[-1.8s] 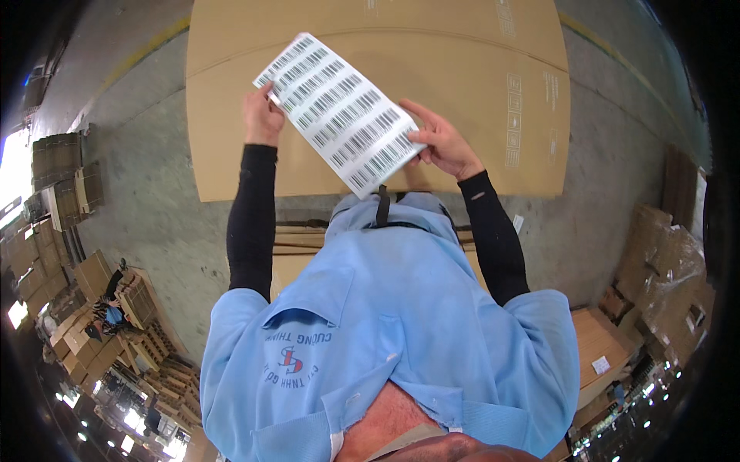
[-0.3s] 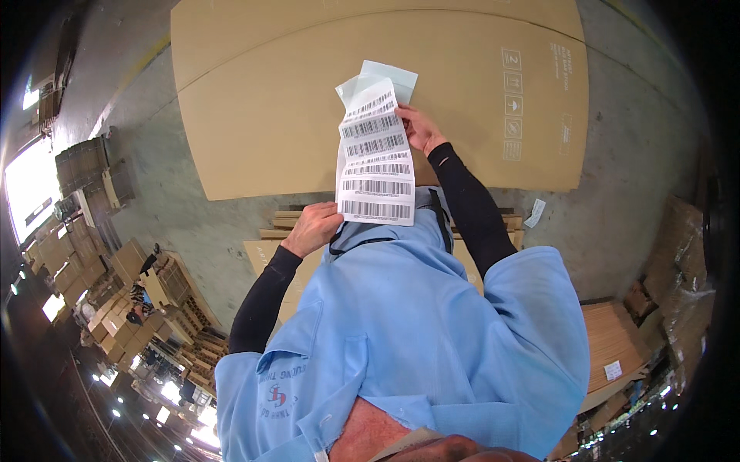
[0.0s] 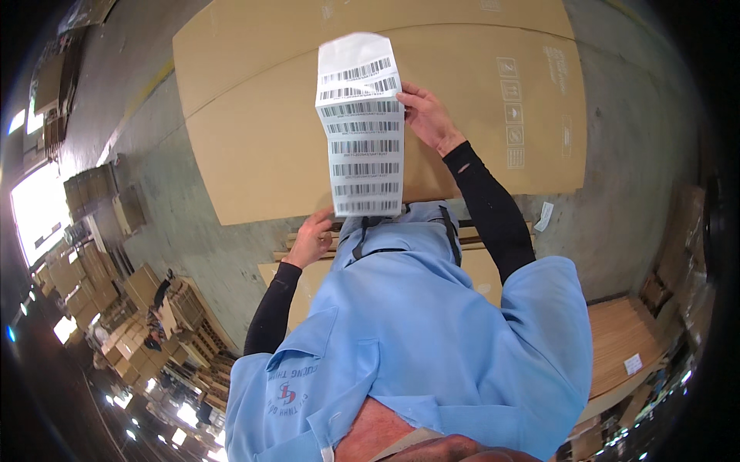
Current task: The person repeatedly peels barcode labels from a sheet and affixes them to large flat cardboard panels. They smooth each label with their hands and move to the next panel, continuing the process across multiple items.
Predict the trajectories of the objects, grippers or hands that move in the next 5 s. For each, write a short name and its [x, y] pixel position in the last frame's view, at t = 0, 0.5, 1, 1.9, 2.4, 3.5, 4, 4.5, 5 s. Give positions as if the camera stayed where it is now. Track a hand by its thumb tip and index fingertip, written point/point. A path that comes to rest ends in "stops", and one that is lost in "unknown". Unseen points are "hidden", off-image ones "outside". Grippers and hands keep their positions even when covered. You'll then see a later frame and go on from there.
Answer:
folded barcode label sheet: [362, 127] [346, 112] [342, 122] [349, 129] [369, 125] [385, 156] stops
white barcode label: [358, 72] [314, 101] [291, 114] [300, 141] [197, 128] [313, 112] [326, 96] [329, 51] [333, 18]
white barcode label: [360, 89] [328, 129] [311, 141] [324, 165] [352, 144] hidden hidden hidden hidden
left hand: [324, 232]/[328, 223] [294, 105]/[285, 100] [291, 127]/[247, 115] [291, 138]/[284, 141] [194, 143]/[190, 149] [312, 101]/[329, 101] [313, 86]/[306, 92] [324, 29]/[315, 18] outside
right hand: [399, 94]/[387, 84] [373, 137]/[361, 120] [339, 144]/[336, 136] [351, 164]/[344, 144] [382, 126]/[390, 111] [350, 129]/[350, 137] [367, 119]/[365, 125] [341, 74]/[343, 84] [335, 35]/[336, 42]

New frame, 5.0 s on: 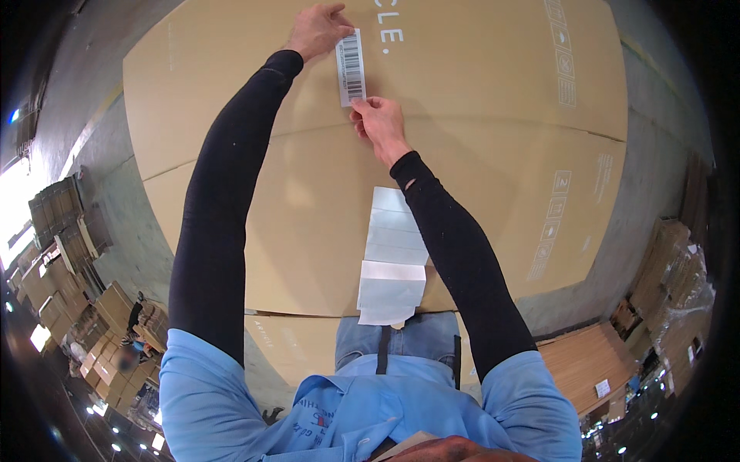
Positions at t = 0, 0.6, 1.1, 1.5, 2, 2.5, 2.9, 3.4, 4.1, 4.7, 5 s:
folded barcode label sheet: [393, 256] [393, 256] [393, 256] [393, 256] [393, 256] [393, 256] [393, 256] [393, 256] [386, 247] [395, 275] [401, 291]
left hand: [348, 28]/[336, 8] [347, 28]/[340, 22] [348, 29]/[339, 27] [348, 28]/[336, 13] [365, 92]/[353, 79] [373, 132]/[352, 106] [370, 106]/[352, 80] [366, 100]/[338, 83] [367, 252]/[342, 239] [350, 253]/[334, 240] [331, 289]/[347, 263]
right hand: [352, 100]/[352, 109] [353, 96]/[354, 105] [353, 99]/[352, 108] [357, 99]/[355, 108] [357, 102]/[354, 107] [476, 145]/[476, 143] [496, 153]/[502, 145] [493, 148]/[500, 141] [418, 247]/[414, 247] [421, 317]/[430, 271] [435, 307]/[424, 290]

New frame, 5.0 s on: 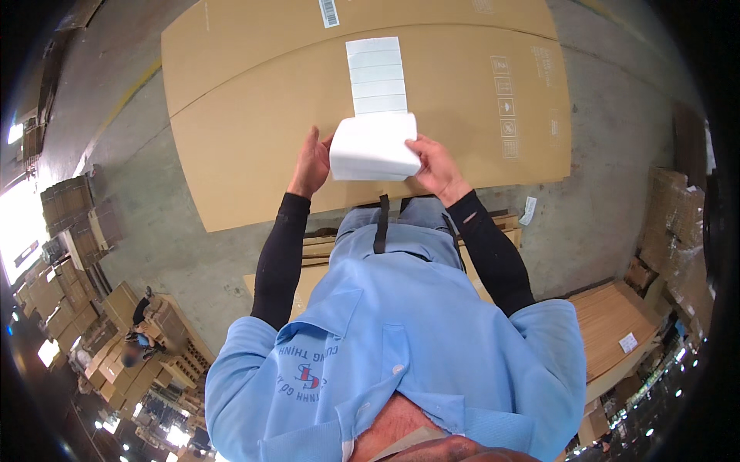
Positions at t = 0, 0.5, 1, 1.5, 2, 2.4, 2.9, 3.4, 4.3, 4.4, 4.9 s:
folded barcode label sheet: [377, 129] [367, 142] [364, 125] [392, 127] [421, 121] [407, 117] [404, 123] [393, 116] [414, 143] stops
white barcode label: hidden hidden [380, 153] [398, 150] [429, 155] [410, 169] [398, 169] [360, 129] [430, 140] [440, 140] [510, 150]
white barcode label: hidden hidden [393, 180] [394, 180] hidden hidden hidden [378, 164] hidden hidden hidden
left hand: [319, 129]/[334, 125] [341, 152]/[356, 146] [313, 135]/[299, 121] [356, 113]/[328, 106] [437, 168]/[427, 167] [427, 171]/[424, 164] [417, 165]/[414, 158] [330, 123]/[327, 125] [446, 167]/[430, 180] [456, 186]/[435, 186] [481, 132]/[463, 126]
right hand: [408, 140]/[398, 134] [404, 141]/[408, 102] [405, 152]/[391, 145] [446, 171]/[431, 159] [440, 176]/[429, 167] [431, 180]/[420, 169] [420, 177]/[411, 170] [417, 170]/[408, 155] [443, 142]/[427, 155] [457, 148]/[441, 154] [533, 175]/[515, 170]

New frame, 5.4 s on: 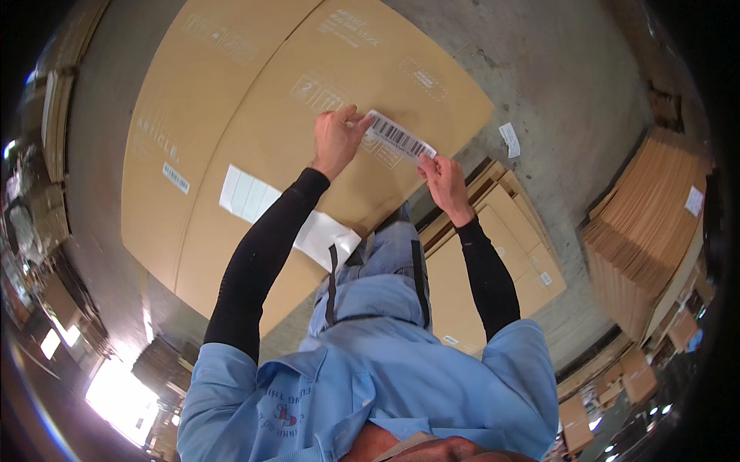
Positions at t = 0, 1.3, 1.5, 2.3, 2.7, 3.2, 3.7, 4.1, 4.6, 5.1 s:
white barcode label: [400, 137] [428, 73] [431, 73] [431, 72] [430, 73] [431, 73] [430, 73] [431, 73] [423, 73] [423, 73]
left hand: [369, 120]/[351, 126] [399, 68]/[392, 69] [398, 67]/[392, 67] [399, 66]/[393, 68] [400, 66]/[391, 66] [398, 67]/[387, 62] [398, 66]/[387, 63] [411, 83]/[401, 71] [411, 100]/[397, 78] [441, 153]/[430, 132]
right hand: [421, 155]/[423, 170] [430, 100]/[432, 113] [431, 99]/[433, 113] [432, 100]/[434, 113] [431, 100]/[434, 113] [430, 99]/[434, 115] [430, 100]/[435, 115] [435, 103]/[440, 120] [441, 107]/[447, 127] [472, 112]/[465, 123]

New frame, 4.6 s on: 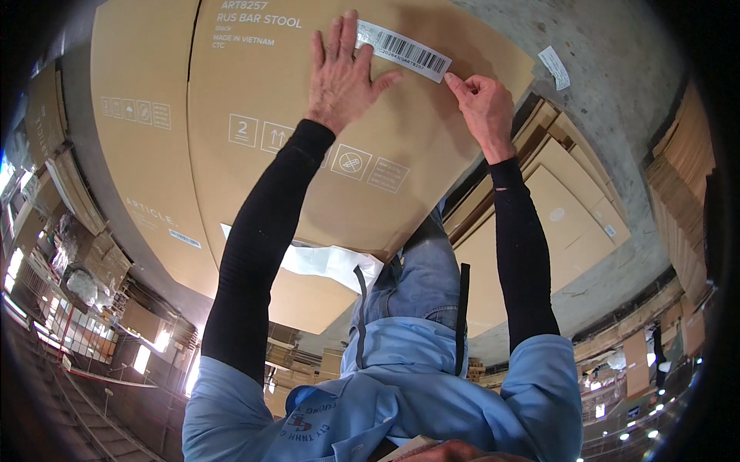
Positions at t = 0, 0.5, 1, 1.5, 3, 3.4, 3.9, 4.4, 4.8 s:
folded barcode label sheet: [310, 260] [310, 260] [310, 260] [277, 269] [299, 369] [287, 399] [246, 405] [210, 407] [241, 390]
white barcode label: [402, 50] [402, 50] [402, 50] [402, 50] [402, 50] [131, 227] hidden hidden hidden
large flat printed cardboard panel: [237, 133] [237, 133] [237, 133] [237, 133] [237, 133] [224, 259] [225, 305] [231, 359] [254, 244]
left hand: [398, 75]/[366, 48] [463, 142]/[442, 110] [391, 220]/[361, 209] [345, 230]/[331, 252] [309, 331]/[306, 326] [287, 383]/[278, 374] unknown
right hand: [448, 75]/[465, 101] [499, 73]/[492, 90] [503, 116]/[504, 114] [443, 160]/[453, 154] [404, 270]/[361, 266] [288, 352]/[275, 354] unknown

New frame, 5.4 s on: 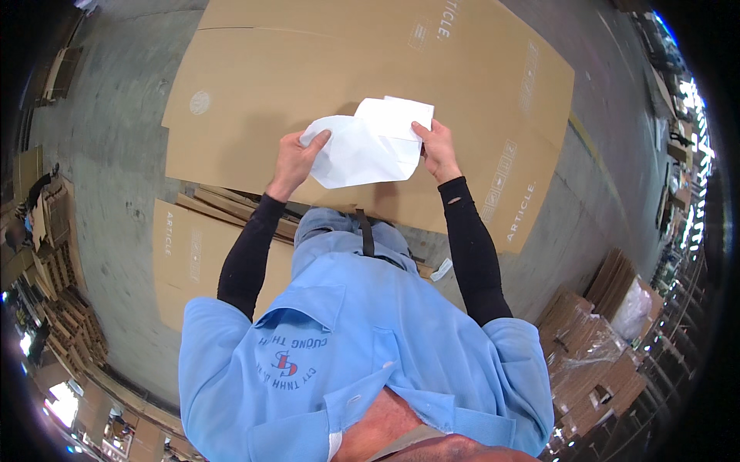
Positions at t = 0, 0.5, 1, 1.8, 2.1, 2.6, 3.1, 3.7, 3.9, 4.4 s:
folded barcode label sheet: [370, 143] [362, 173] [389, 188] [403, 193] [383, 178] [399, 146] [416, 143] [396, 145] [403, 153] [412, 148]
white barcode label: hidden [402, 194] [394, 216] [386, 137] [367, 128] [381, 141] [396, 138] [354, 51] [360, 26] [404, 110]
left hand: [330, 138]/[330, 139] [313, 160]/[324, 146] [279, 49]/[282, 32] [411, 165]/[385, 168] [384, 152]/[376, 149] [396, 156]/[400, 147] [412, 142]/[413, 139] [316, 28]/[298, 48] [344, 46]/[316, 65] [399, 153]/[374, 159]
right hand: [413, 123]/[410, 118] [409, 177]/[402, 149] [442, 225]/[426, 209] [403, 172]/[398, 166] [387, 162]/[388, 161] [397, 166]/[397, 166] [413, 167]/[413, 169] [428, 155]/[420, 150] [444, 149]/[440, 147] [418, 141]/[406, 148]

